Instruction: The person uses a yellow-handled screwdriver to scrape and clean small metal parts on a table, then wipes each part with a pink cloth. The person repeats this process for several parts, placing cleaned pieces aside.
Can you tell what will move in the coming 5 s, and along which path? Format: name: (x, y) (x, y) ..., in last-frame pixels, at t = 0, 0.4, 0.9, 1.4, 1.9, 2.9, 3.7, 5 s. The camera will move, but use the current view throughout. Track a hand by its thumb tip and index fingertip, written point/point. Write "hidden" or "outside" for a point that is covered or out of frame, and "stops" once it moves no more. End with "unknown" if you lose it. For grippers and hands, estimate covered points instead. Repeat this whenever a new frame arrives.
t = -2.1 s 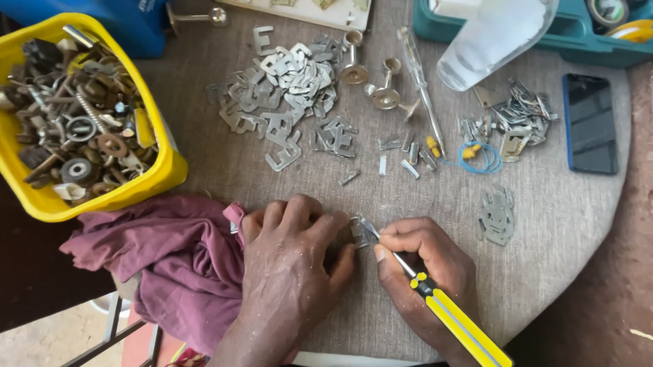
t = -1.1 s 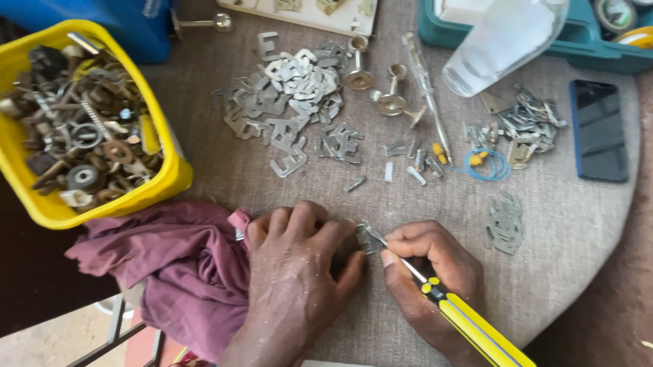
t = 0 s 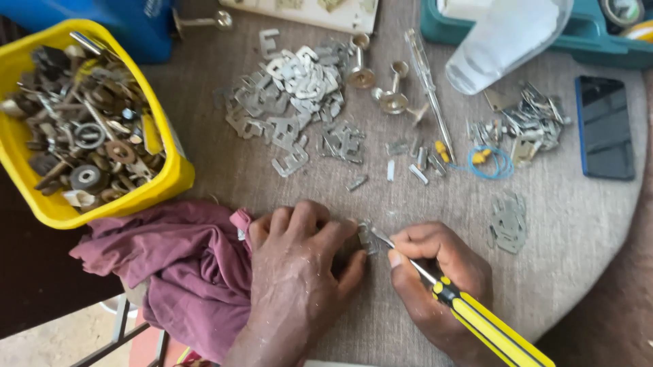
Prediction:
yellow-handled screwdriver: (458, 302) (449, 291) (450, 294) (448, 292) (448, 292) (445, 303) (477, 305) (472, 303)
left hand: (366, 255)/(353, 236) (367, 257)/(353, 240) (365, 254)/(353, 236) (364, 255)/(352, 238) (366, 256)/(354, 237) (363, 254)/(351, 235) (373, 253)/(339, 241) (360, 239)/(352, 238)
right hand: (395, 254)/(398, 255) (388, 246)/(393, 244) (388, 250)/(390, 250) (382, 249)/(386, 248) (385, 246)/(387, 245) (381, 256)/(384, 256) (410, 253)/(410, 253) (405, 260)/(409, 258)

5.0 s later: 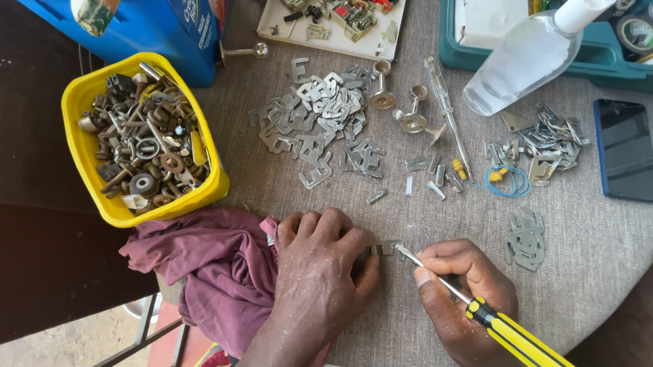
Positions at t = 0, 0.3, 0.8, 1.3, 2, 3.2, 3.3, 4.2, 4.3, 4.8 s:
yellow-handled screwdriver: (488, 317) (486, 316) (488, 318) (473, 318) (472, 316) (469, 318) (471, 319) (471, 311) (469, 312) (459, 307)
left hand: (379, 251)/(371, 250) (378, 251)/(374, 248) (375, 253)/(373, 252) (391, 259)/(372, 249) (385, 257)/(366, 256) (383, 246)/(371, 248) stops
right hand: (421, 272)/(426, 270) (421, 272)/(424, 270) (421, 272)/(425, 271) (412, 269)/(419, 272) (412, 267)/(417, 268) (415, 269)/(420, 268) (416, 271)/(422, 270) (412, 259)/(418, 261) (415, 265)/(417, 264) (408, 258)/(410, 257)

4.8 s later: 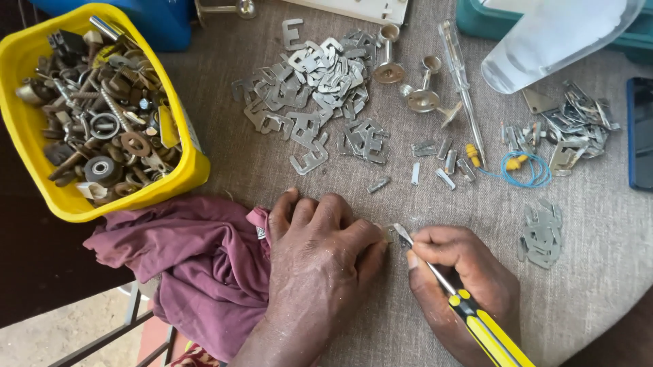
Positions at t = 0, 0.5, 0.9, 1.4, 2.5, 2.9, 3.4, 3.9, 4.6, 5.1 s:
yellow-handled screwdriver: (469, 313) (482, 314) (479, 316) (481, 314) (479, 336) (480, 333) (552, 321) (519, 299) (499, 297) (497, 293)
left hand: (387, 241)/(371, 247) (388, 243)/(371, 247) (389, 243)/(374, 247) (386, 240)/(372, 241) (384, 241)/(370, 243) (386, 240)/(371, 241) (385, 238)/(370, 239) (380, 234)/(366, 234) (373, 236)/(383, 237) (373, 238)/(382, 235)
right hand: (413, 255)/(415, 254) (421, 258)/(424, 257) (418, 260)/(422, 258) (422, 256)/(427, 255) (420, 274)/(427, 276) (421, 269)/(428, 272) (465, 242)/(543, 174) (433, 240)/(442, 238) (419, 265)/(424, 262) (417, 263)/(423, 258)

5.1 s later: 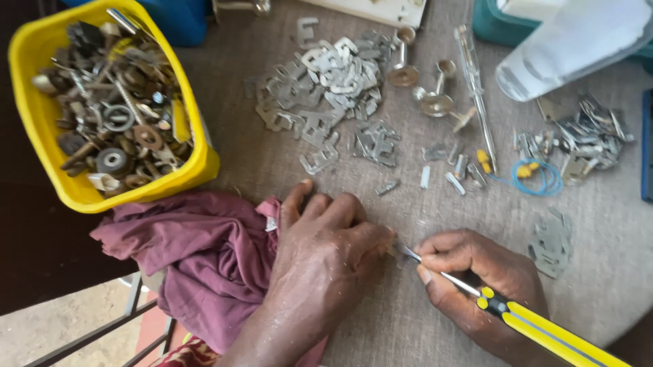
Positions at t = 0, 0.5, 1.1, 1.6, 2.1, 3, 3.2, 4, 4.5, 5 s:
yellow-handled screwdriver: (506, 310) (510, 306) (515, 306) (520, 304) (495, 339) (481, 327) (484, 329) (480, 328) (485, 323) (480, 326)
small E-shaped metal plate: (396, 252) (393, 248) (393, 247) (393, 246) (392, 244) (391, 237) (391, 241) (397, 249) (395, 243) (392, 243)
left hand: (380, 248)/(389, 246) (377, 246)/(384, 241) (378, 239)/(380, 240) (381, 241)/(387, 227) (384, 240)/(375, 233) (383, 241)/(366, 238) (387, 246)/(371, 244) (388, 252)/(375, 250) (386, 244)/(369, 244) (383, 242)/(368, 242)
right hand: (424, 275)/(430, 271) (426, 266)/(430, 264) (428, 269)/(433, 265) (431, 263)/(438, 265) (424, 283)/(435, 287) (417, 261)/(425, 266) (421, 266)/(427, 268) (421, 268)/(427, 268) (419, 261)/(426, 266) (416, 264)/(421, 263)

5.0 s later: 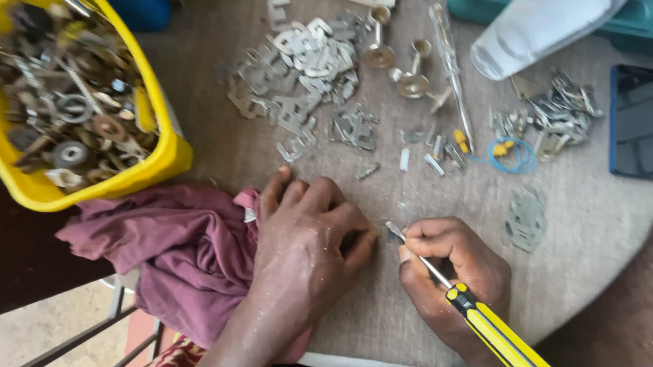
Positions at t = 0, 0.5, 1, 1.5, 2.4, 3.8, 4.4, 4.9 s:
yellow-handled screwdriver: (469, 308) (473, 309) (487, 311) (481, 313) (470, 322) (464, 316) (473, 317) (475, 323)
right hand: (406, 251)/(411, 249) (410, 250)/(414, 251) (418, 255)/(423, 258) (414, 256)/(418, 257) (410, 266)/(417, 267) (406, 257)/(412, 255) (409, 254)/(414, 259) (414, 263)/(418, 267)

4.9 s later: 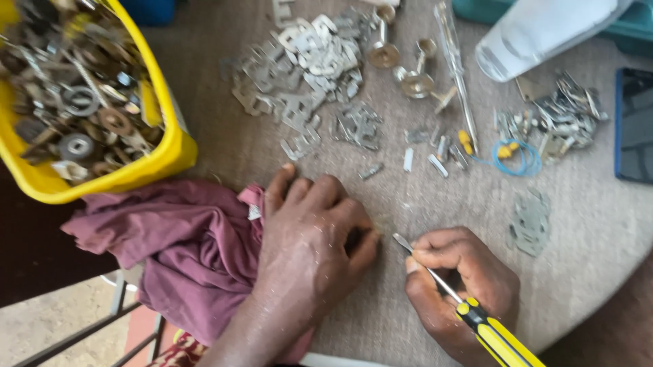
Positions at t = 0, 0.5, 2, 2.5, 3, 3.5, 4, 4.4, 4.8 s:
yellow-handled screwdriver: (475, 317) (481, 313) (511, 324) (515, 306) (529, 231) (522, 237) (516, 245) (518, 248) (513, 241)
small E-shaped metal plate: (385, 228) (388, 230) (384, 235) (386, 231) (402, 188) (397, 187) stops
left hand: (375, 230)/(360, 229) (379, 233)/(364, 232) (377, 245)/(385, 214) (378, 242)/(382, 216) (398, 195)/(403, 169) (386, 194)/(396, 168) (384, 192)/(393, 175) (381, 186)/(393, 174) (389, 187)/(395, 172)
right hand: (415, 257)/(419, 261) (416, 251)/(422, 253) (426, 271)/(433, 267) (422, 267)/(430, 265) (431, 216)/(434, 208) (428, 220)/(433, 214) (425, 220)/(425, 219) (426, 220)/(427, 219) (423, 217)/(422, 216)

